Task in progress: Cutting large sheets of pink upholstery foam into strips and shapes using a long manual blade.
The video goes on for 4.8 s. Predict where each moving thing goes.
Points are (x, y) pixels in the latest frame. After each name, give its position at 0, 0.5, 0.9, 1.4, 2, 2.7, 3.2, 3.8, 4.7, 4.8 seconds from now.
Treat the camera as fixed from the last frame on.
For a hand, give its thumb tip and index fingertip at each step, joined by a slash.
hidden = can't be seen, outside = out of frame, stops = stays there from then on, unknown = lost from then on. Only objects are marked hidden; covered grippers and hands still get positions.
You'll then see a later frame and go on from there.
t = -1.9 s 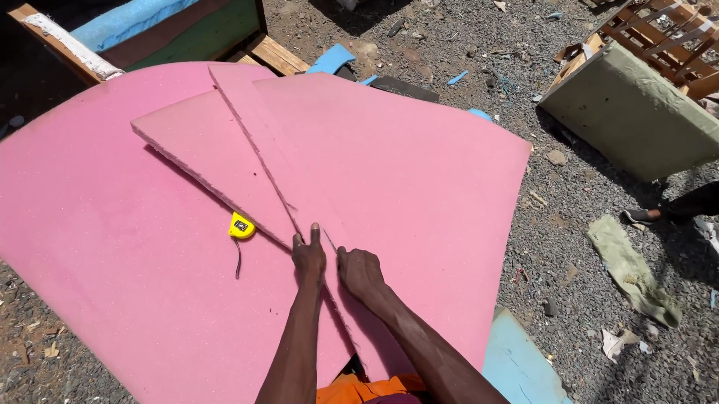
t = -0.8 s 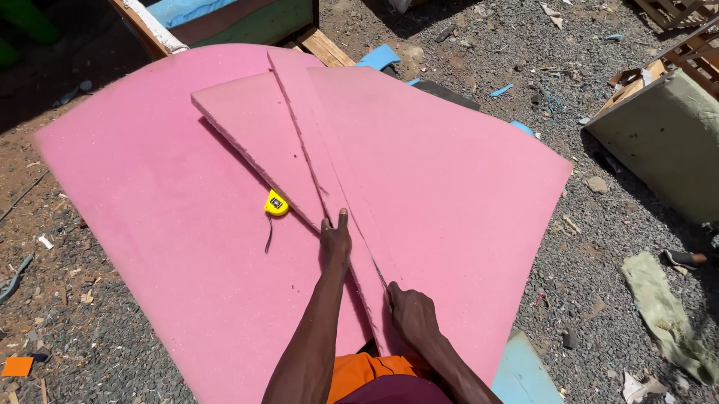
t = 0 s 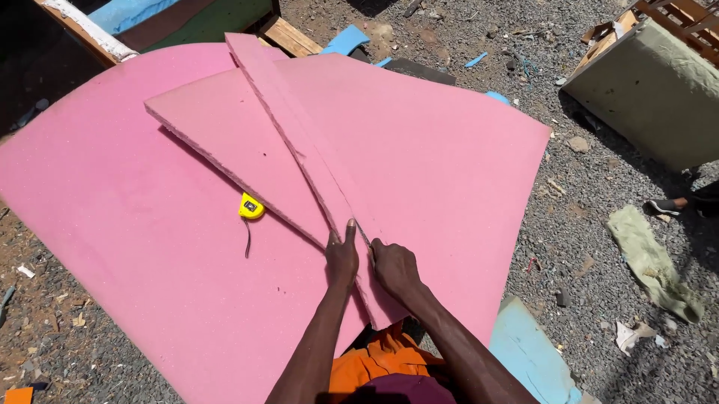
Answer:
long thin metal blade: (363, 233) (372, 247) (376, 260) (386, 268) (399, 293) (402, 290) (405, 296) (416, 322) (421, 332) (432, 350)
pink foam strip with ragged edge: (308, 160) (313, 166) (314, 164) (321, 164) stops
pink foam strip: (328, 156) (330, 161) (332, 159) (341, 159) (341, 161) (341, 158) (344, 157) stops
left hand: (356, 220)/(336, 235) (354, 222)/(339, 238) (352, 222)/(338, 236) (350, 221)/(338, 237) (378, 245)/(343, 252) (380, 259)/(353, 263) (377, 258)/(351, 263) (374, 260)/(347, 265) (372, 260)/(348, 267) (367, 260)/(349, 271)
right hand: (375, 254)/(380, 258) (384, 269)/(389, 271) (400, 286)/(403, 293) (407, 297)/(408, 300) (411, 318)/(420, 325) (418, 320)/(424, 321) (416, 310)/(428, 335) (432, 355)/(433, 353) (439, 367)/(444, 368) (461, 397)/(466, 392)

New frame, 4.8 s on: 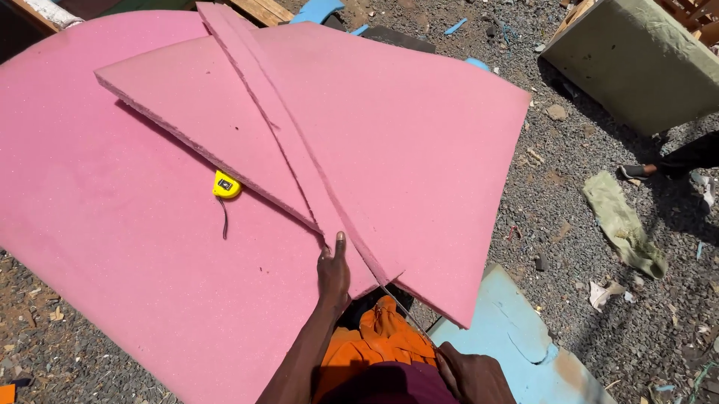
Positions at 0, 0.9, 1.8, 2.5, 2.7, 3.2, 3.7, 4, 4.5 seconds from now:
long thin metal blade: (409, 314) (336, 172) (432, 156) (498, 184) (460, 217) (480, 128) (408, 206) (402, 213) (450, 208)
pink foam strip with ragged edge: (289, 135) (282, 166) (265, 188) (162, 150) (215, 157) (272, 137) (331, 171) (327, 176) (363, 166)
pink foam strip: (315, 130) (304, 162) (387, 156) (449, 159) (418, 166) (438, 153) (406, 178) (400, 186) (409, 190)
left hand: (339, 232)/(324, 245) (304, 250)/(308, 242) (235, 286)/(215, 281) (137, 280)/(135, 248) (201, 263)/(184, 283) (289, 196)/(259, 181) (320, 256)/(308, 268) (322, 249)/(305, 254) (371, 216)/(345, 208)
right hand: (437, 356)/(442, 351) (337, 213)/(332, 224) (438, 207)/(436, 204) (487, 239)/(495, 233) (447, 259)/(453, 257) (447, 193)/(438, 181) (387, 239)/(394, 262) (395, 245)/(404, 269) (441, 252)/(429, 260)

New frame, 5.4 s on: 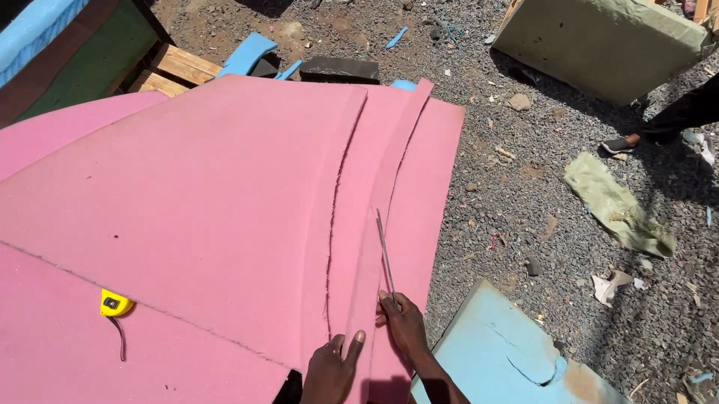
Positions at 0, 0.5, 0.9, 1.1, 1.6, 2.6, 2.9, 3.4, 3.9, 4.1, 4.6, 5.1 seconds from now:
long thin metal blade: (384, 252) (421, 261) hidden hidden hidden (363, 251) (342, 257) (373, 284) (411, 240) (428, 222) (437, 186) (450, 127)
pink foam strip with ragged edge: (321, 224) (321, 224) (321, 224) (336, 240) (301, 247) (314, 246) (315, 254) (326, 242) stops
pink foam strip: (374, 224) (366, 255) (366, 255) (366, 255) (366, 255) (354, 283) (331, 291) (350, 248) stops
wedge-shaped pink foam sheet: (253, 196) (253, 196) (261, 198) (263, 203) (245, 203) (230, 209) stops
left hand: (360, 333)/(342, 339) (287, 354)/(276, 366) (291, 338)/(300, 339) (327, 338)/(289, 341) (261, 365)/(228, 352) (285, 341)/(264, 315) (290, 346)/(267, 320) (321, 355)/(301, 331) (386, 310)/(390, 313) (414, 282)/(417, 289) (467, 191)/(462, 202) (448, 104)/(449, 120)
right hand: (382, 293)/(380, 307) (404, 305)/(406, 312) (410, 338)/(416, 345) (406, 337)/(425, 345) (356, 368)/(379, 362) (333, 309)/(355, 305) (312, 318)/(333, 315) (375, 336)/(368, 346) (429, 285)/(422, 293) (453, 260)/(446, 267) (482, 208)/(486, 230) (502, 144)/(501, 150)

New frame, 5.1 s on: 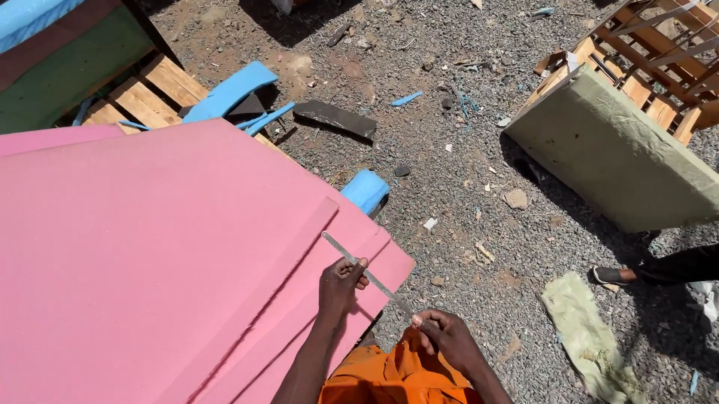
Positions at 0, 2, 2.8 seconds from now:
long thin metal blade: (368, 275) (285, 138) (285, 138)
left hand: (364, 258)/(363, 273) (351, 265)/(351, 263) (285, 363)/(250, 303)
right hand: (416, 319)/(412, 328) (392, 206)/(391, 208) (380, 283)/(379, 287)

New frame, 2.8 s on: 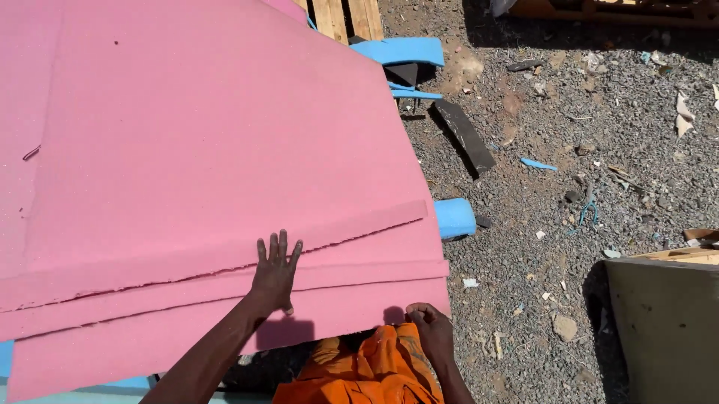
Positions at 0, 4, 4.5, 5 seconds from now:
pink foam strip with ragged edge: (219, 258) (383, 214) (363, 177) (344, 171)
pink foam strip: (225, 290) (404, 191) (377, 156) (362, 157)
wedge-shaped pink foam sheet: (219, 157) (219, 157) (229, 185) (198, 148)
left hand: (290, 305)/(301, 240) (397, 354)/(381, 315) (263, 322)/(254, 297) (297, 269)/(311, 264)
right hand: (411, 311)/(407, 312) (429, 322)/(484, 294) (408, 278)/(446, 246) (403, 276)/(452, 237)

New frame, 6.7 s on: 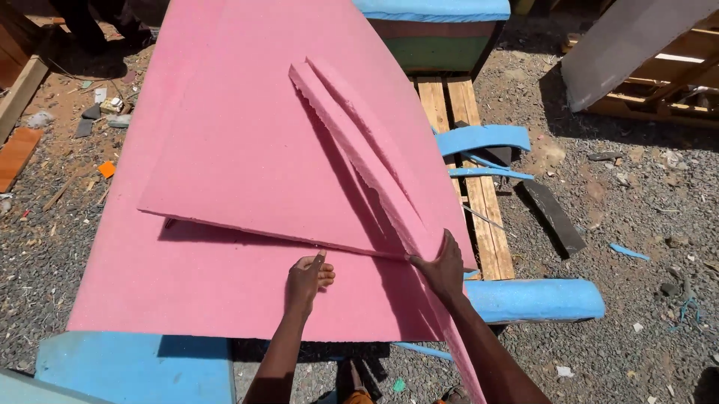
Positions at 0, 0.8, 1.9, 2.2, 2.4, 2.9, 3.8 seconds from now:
pink foam strip with ragged edge: (388, 196) (325, 206) hidden hidden hidden hidden hidden
pink foam strip: (399, 171) (357, 198) hidden hidden hidden hidden hidden
left hand: (324, 249)/(325, 263) (335, 278)/(319, 276) (528, 314)/(529, 292) (542, 300)/(529, 276) (545, 298)/(530, 276) (538, 307)/(522, 282) (546, 299)/(532, 277)
right hand: (404, 260)/(444, 231) (438, 302)/(447, 294) (588, 291)/(571, 293) (570, 288)/(570, 279) (567, 278)/(565, 278) stops

